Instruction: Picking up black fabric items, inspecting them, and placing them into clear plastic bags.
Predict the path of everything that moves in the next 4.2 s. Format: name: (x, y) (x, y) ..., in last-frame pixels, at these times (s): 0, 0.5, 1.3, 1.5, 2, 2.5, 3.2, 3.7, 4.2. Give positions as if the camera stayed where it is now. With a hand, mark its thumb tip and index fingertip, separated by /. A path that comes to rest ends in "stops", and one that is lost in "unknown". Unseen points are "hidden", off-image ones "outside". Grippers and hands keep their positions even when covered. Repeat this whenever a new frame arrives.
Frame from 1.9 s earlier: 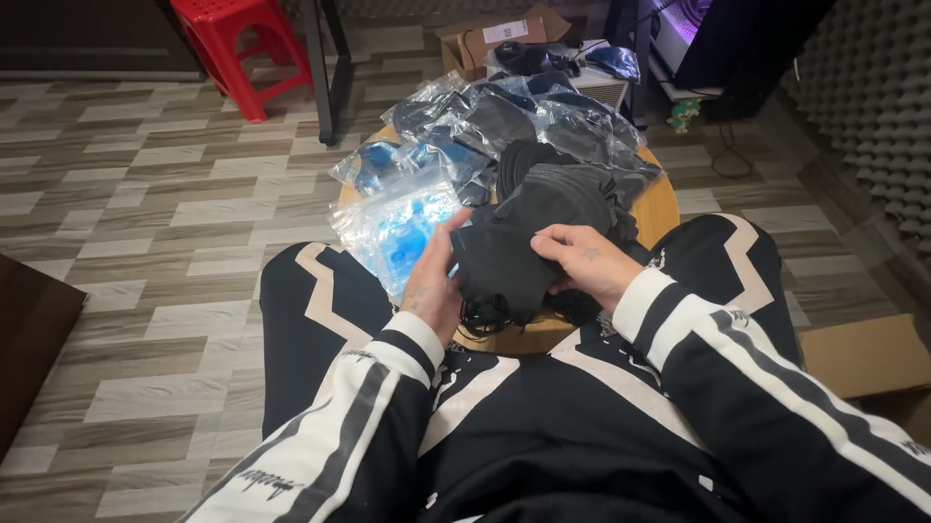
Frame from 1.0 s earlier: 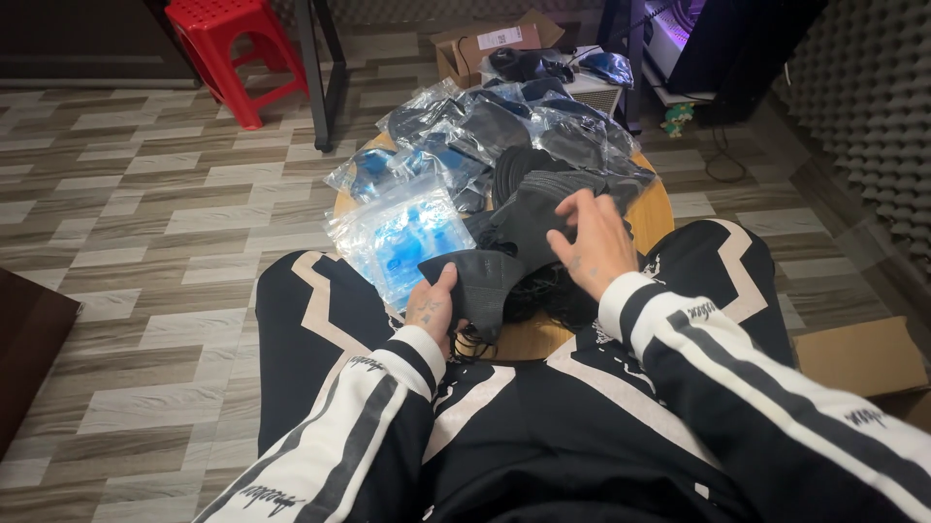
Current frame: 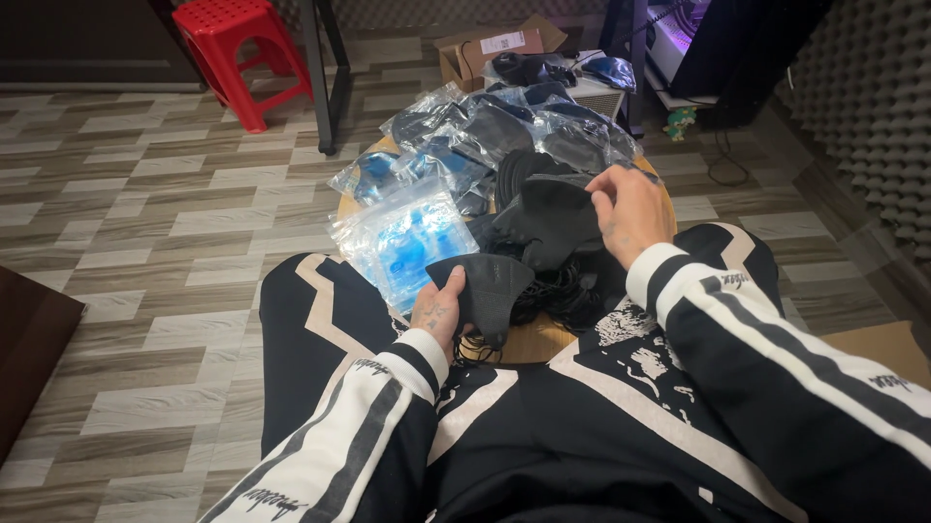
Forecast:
black fabric mask: (557, 218) (563, 245) (496, 287) (499, 286) hidden hidden hidden hidden hidden
black fabric mask: hidden hidden hidden hidden hidden (552, 215) (552, 215) (565, 209) (487, 298)
left hand: (462, 264)/(460, 279) (460, 260)/(459, 272) (446, 225)/(456, 260) (467, 241)/(465, 266) (434, 237)/(461, 229) (468, 265)/(462, 283) (473, 266)/(471, 280) (467, 262)/(461, 281) (474, 261)/(470, 275)
right hand: (599, 197)/(594, 188) (577, 224)/(564, 224) (526, 252)/(527, 251) (522, 254)/(524, 254) (518, 255)/(509, 269) (533, 256)/(533, 254) (568, 238)/(593, 193) (609, 191)/(605, 183) (514, 269)/(510, 262)

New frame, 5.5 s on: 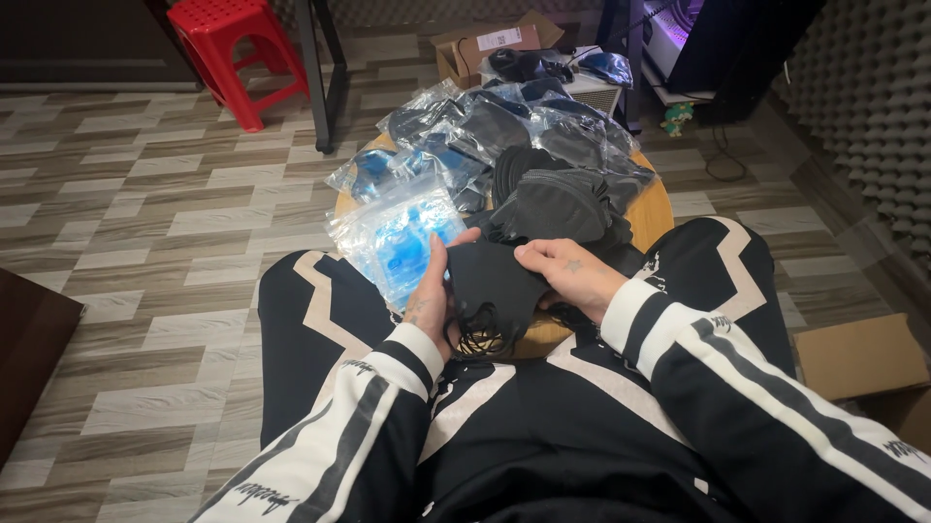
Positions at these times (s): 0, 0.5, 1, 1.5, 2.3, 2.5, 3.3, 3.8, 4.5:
black fabric mask: hidden (545, 212) (545, 212) (545, 212) (564, 201) (571, 221) (498, 284) hidden hidden
left hand: (430, 230)/(474, 226) (456, 254)/(456, 273) (462, 256)/(459, 277) (462, 255)/(463, 276) (462, 256)/(465, 276) (456, 254)/(460, 274) (459, 240)/(452, 273) (434, 233)/(472, 232) (457, 262)/(457, 278)
right hand: (520, 252)/(509, 267) (547, 249)/(549, 238) (573, 230)/(589, 193) (573, 224)/(588, 193) (614, 184)/(608, 179) (615, 196)/(606, 199) (525, 258)/(529, 246) (518, 255)/(509, 266) (552, 243)/(553, 234)

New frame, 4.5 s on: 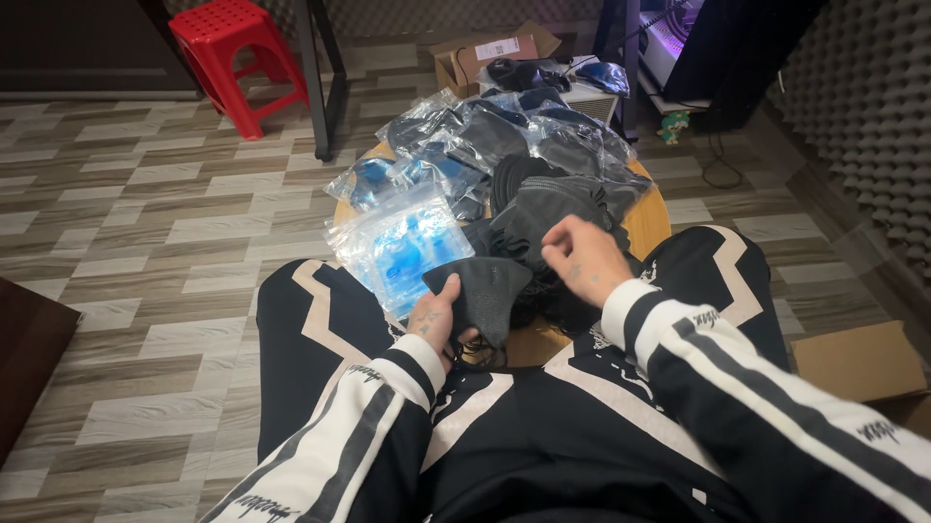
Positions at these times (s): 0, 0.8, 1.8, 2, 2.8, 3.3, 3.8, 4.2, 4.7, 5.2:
black fabric mask: (538, 218) (538, 218) (550, 247) (495, 299) (493, 291) hidden hidden hidden hidden hidden
left hand: (455, 271)/(455, 287) (463, 266)/(461, 285) (456, 266)/(454, 283) (464, 265)/(460, 281) (464, 246)/(459, 279) (422, 240)/(466, 235) (465, 265)/(457, 288) stops
right hand: (550, 252)/(550, 243) (569, 239)/(584, 202) (577, 220)/(574, 222) (516, 269)/(504, 270) (515, 258)/(521, 265) (512, 261)/(510, 284) (527, 252)/(529, 250) (558, 231)/(566, 203) (571, 225)/(579, 205) (570, 225)/(578, 205)

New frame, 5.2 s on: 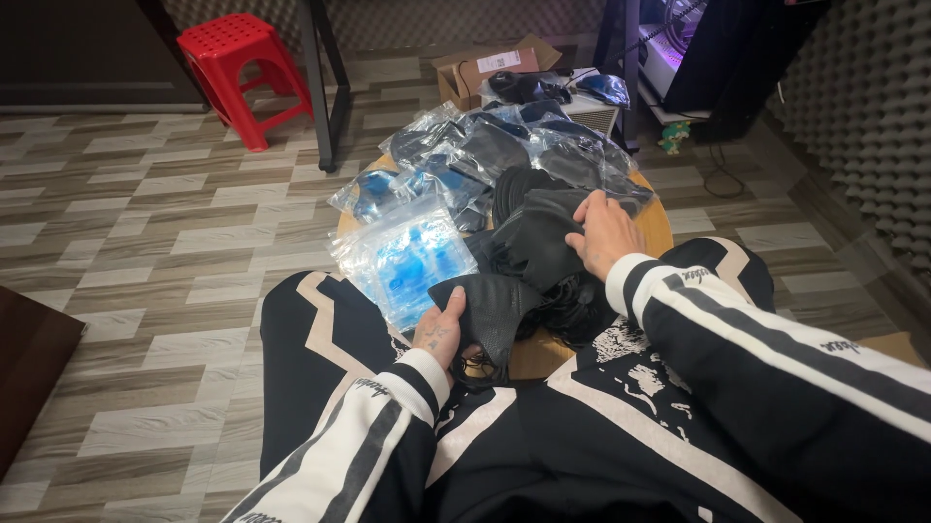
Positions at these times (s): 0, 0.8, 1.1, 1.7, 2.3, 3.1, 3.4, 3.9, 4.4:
stack of black fabric masks: (490, 307) (477, 303) (473, 299) (493, 312) (491, 309) (484, 300) (483, 300) (486, 301) (478, 298)
black fabric mask: (544, 235) (557, 266) (494, 315) (500, 307) hidden hidden hidden hidden hidden
black fabric mask: hidden hidden hidden hidden hidden (537, 236) (537, 236) (537, 236) (564, 229)
left hand: (471, 281)/(465, 305) (457, 275)/(450, 292) (462, 276)/(457, 290) (459, 258)/(460, 292) (432, 260)/(469, 252) (456, 280)/(451, 296) (457, 279)/(454, 295) (462, 280)/(460, 297) (450, 279)/(451, 293)
right hand: (573, 239)/(582, 219) (577, 228)/(574, 231) (516, 278)/(508, 276) (522, 274)/(525, 267) (513, 274)/(509, 290) (558, 270)/(559, 260) (566, 252)/(570, 235) (567, 247)/(578, 222) (598, 207)/(599, 204)

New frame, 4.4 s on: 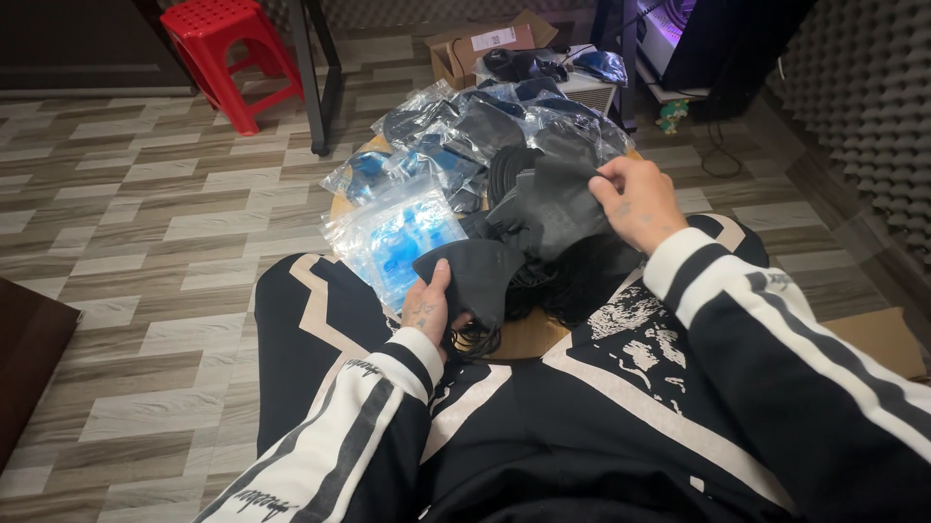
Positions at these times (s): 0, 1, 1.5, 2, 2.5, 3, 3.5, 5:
stack of black fabric masks: (474, 275) (480, 288) (489, 284) (486, 284) (491, 284) (484, 278) (484, 279) (465, 275)
black fabric mask: (561, 203) (490, 280) (495, 278) hidden hidden hidden hidden hidden
black fabric mask: hidden hidden hidden hidden hidden (536, 207) (536, 207) (523, 283)
left hand: (446, 255)/(447, 270) (482, 247)/(471, 255) (461, 231)/(456, 262) (424, 232)/(466, 226) (472, 249)/(467, 266) (457, 251)/(450, 271) (456, 251)/(450, 269) (454, 248)/(447, 262)
right hand: (597, 181)/(598, 178) (515, 249)/(516, 241) (516, 245)/(519, 243) (511, 248)/(505, 269) (514, 252)/(514, 267) (551, 237)/(553, 231) (558, 235)/(571, 187) (541, 248)/(528, 259)

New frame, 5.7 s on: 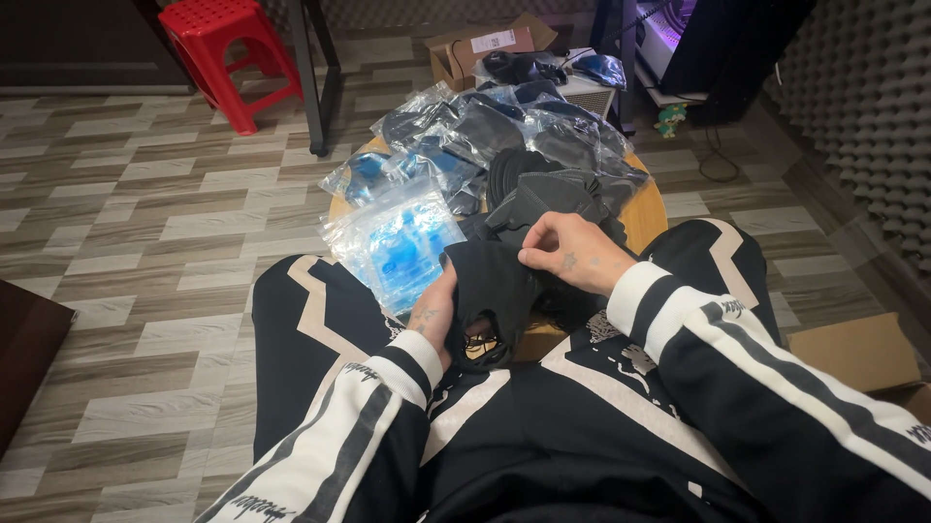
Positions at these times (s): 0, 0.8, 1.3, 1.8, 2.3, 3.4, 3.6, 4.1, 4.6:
stack of black fabric masks: (486, 291) (485, 284) (490, 282) (483, 278) (484, 276) (471, 271) (475, 285) (480, 286) (486, 288)
black fabric mask: hidden hidden (542, 205) (542, 205) (542, 205) (552, 228) (488, 273) stops
left hand: (463, 237)/(472, 264) (428, 232)/(461, 223) (464, 256)/(464, 270) (454, 257)/(447, 272) (453, 254)/(448, 270) (443, 253)/(439, 264) (445, 250)/(444, 262) (476, 252)/(472, 259) (443, 213)/(454, 255)
right hand: (526, 259)/(528, 250) (516, 249)/(509, 271) (513, 247)/(514, 259) (562, 217)/(566, 202) (573, 220)/(594, 188) (579, 199)/(571, 204) (529, 245)/(516, 243) (530, 249)/(532, 249) (531, 250)/(533, 248)

